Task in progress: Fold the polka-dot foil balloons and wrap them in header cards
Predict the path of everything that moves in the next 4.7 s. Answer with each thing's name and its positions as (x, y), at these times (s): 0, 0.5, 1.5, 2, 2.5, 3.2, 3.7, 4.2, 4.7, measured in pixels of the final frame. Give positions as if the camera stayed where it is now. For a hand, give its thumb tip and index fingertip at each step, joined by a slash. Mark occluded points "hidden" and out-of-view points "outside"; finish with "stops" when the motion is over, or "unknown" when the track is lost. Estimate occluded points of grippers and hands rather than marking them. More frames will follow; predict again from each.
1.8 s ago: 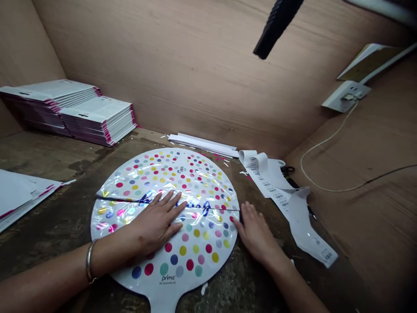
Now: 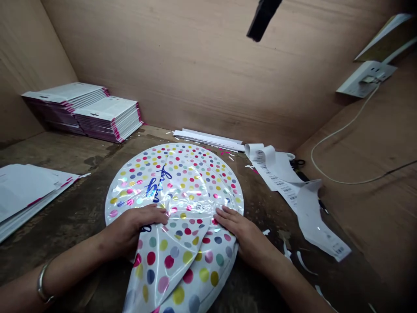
polka-dot foil balloon: (186, 233) (186, 231) (193, 188) (197, 189) (198, 186) (189, 187) (191, 185) (189, 194) (184, 209)
left hand: (159, 233)/(169, 225) (156, 211)/(167, 207) (159, 196)/(167, 192) (195, 204)/(199, 186) (196, 208)/(199, 188) (160, 167)/(154, 160) (177, 165)/(173, 168) (166, 193)/(171, 191) (149, 213)/(157, 216)
right hand: (227, 236)/(213, 218) (224, 219)/(215, 212) (224, 194)/(226, 200) (224, 194)/(228, 195) (214, 196)/(211, 185) (199, 201)/(194, 187) (201, 197)/(204, 179) (225, 201)/(216, 198) (218, 225)/(212, 228)

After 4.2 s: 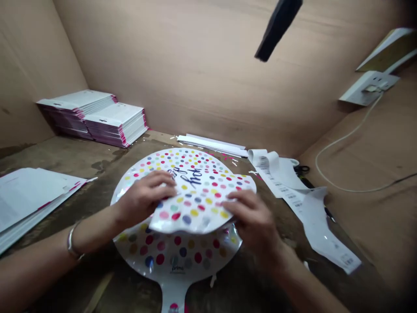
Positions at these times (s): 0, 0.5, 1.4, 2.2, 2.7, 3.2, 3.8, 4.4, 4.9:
polka-dot foil balloon: (195, 200) (189, 215) (186, 205) (202, 208) (207, 210) (194, 238) (198, 215) (198, 213) (200, 206)
left hand: (173, 199)/(178, 196) (155, 218)/(162, 221) (155, 203)/(161, 192) (187, 204)/(191, 182) (186, 209)/(193, 185) (177, 233)/(186, 234) (176, 226)/(177, 230) (181, 215)/(189, 210) (191, 224)/(198, 215)
right hand: (231, 208)/(222, 205) (223, 232)/(217, 235) (213, 206)/(216, 211) (220, 207)/(224, 192) (202, 197)/(203, 194) (220, 243)/(203, 215) (215, 235)/(209, 238) (213, 226)/(206, 219) (219, 223)/(207, 208)

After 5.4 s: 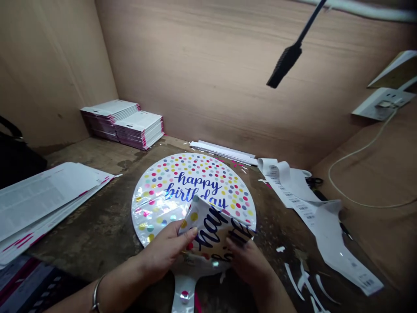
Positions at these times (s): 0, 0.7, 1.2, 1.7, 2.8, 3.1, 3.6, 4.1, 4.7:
polka-dot foil balloon: (214, 231) (206, 241) (219, 228) (229, 219) (212, 228) (250, 224) (231, 238) hidden hidden
white printed header card: (40, 193) (40, 193) outside (67, 184) (181, 211) (202, 222) (200, 226) (207, 236) (204, 218)
right hand: (229, 240)/(214, 220) (217, 234)/(214, 220) unknown

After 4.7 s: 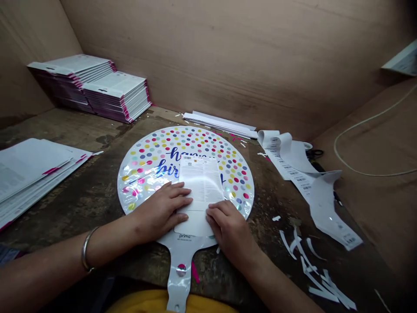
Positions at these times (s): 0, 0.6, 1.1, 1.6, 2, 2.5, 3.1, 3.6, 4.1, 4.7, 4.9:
white adhesive backing strip: hidden hidden hidden hidden hidden hidden (213, 210) (273, 265) stops
left hand: (185, 216)/(194, 202) (186, 216)/(192, 203) (186, 217)/(191, 205) (186, 219)/(191, 205) (185, 219)/(191, 206) (185, 219)/(190, 206) (181, 217)/(188, 207) (184, 245)/(193, 210) (186, 222)/(190, 223) (183, 221)/(187, 226) (184, 225)/(185, 228)
right hand: (210, 216)/(204, 216) (196, 211)/(190, 207) (198, 213)/(190, 209) (198, 216)/(192, 218) (195, 211)/(191, 213) (198, 208)/(197, 213) (233, 213)/(230, 206) (221, 232)/(205, 218) (215, 225)/(205, 219) (215, 229)/(203, 224) (212, 230)/(200, 223)

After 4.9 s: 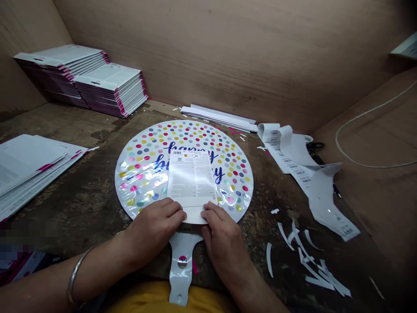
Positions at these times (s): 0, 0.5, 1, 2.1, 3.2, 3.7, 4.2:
white printed header card: (192, 184) (194, 183) (196, 184) (208, 187) (199, 187) (95, 62) (112, 71)
left hand: (182, 219)/(183, 222) (186, 212)/(181, 218) (185, 206)/(182, 177) (208, 212)/(207, 199) (199, 220)/(206, 191) (104, 82)/(104, 75) (144, 162)/(156, 143)
right hand: (210, 224)/(198, 217) (209, 211)/(207, 217) (202, 208)/(218, 189) (226, 224)/(223, 197) (215, 197)/(205, 190) unknown

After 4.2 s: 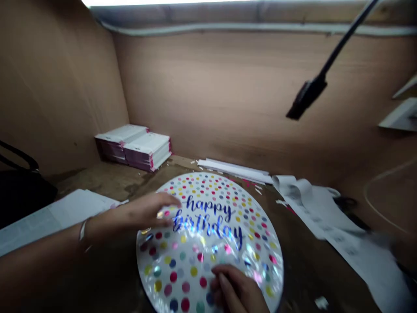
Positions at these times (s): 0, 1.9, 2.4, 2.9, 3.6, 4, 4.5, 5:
polka-dot foil balloon: (208, 230) (208, 230) (208, 230) (208, 230) (206, 233) (204, 230) (203, 217) (254, 148)
left hand: (167, 221)/(178, 201) outside unknown

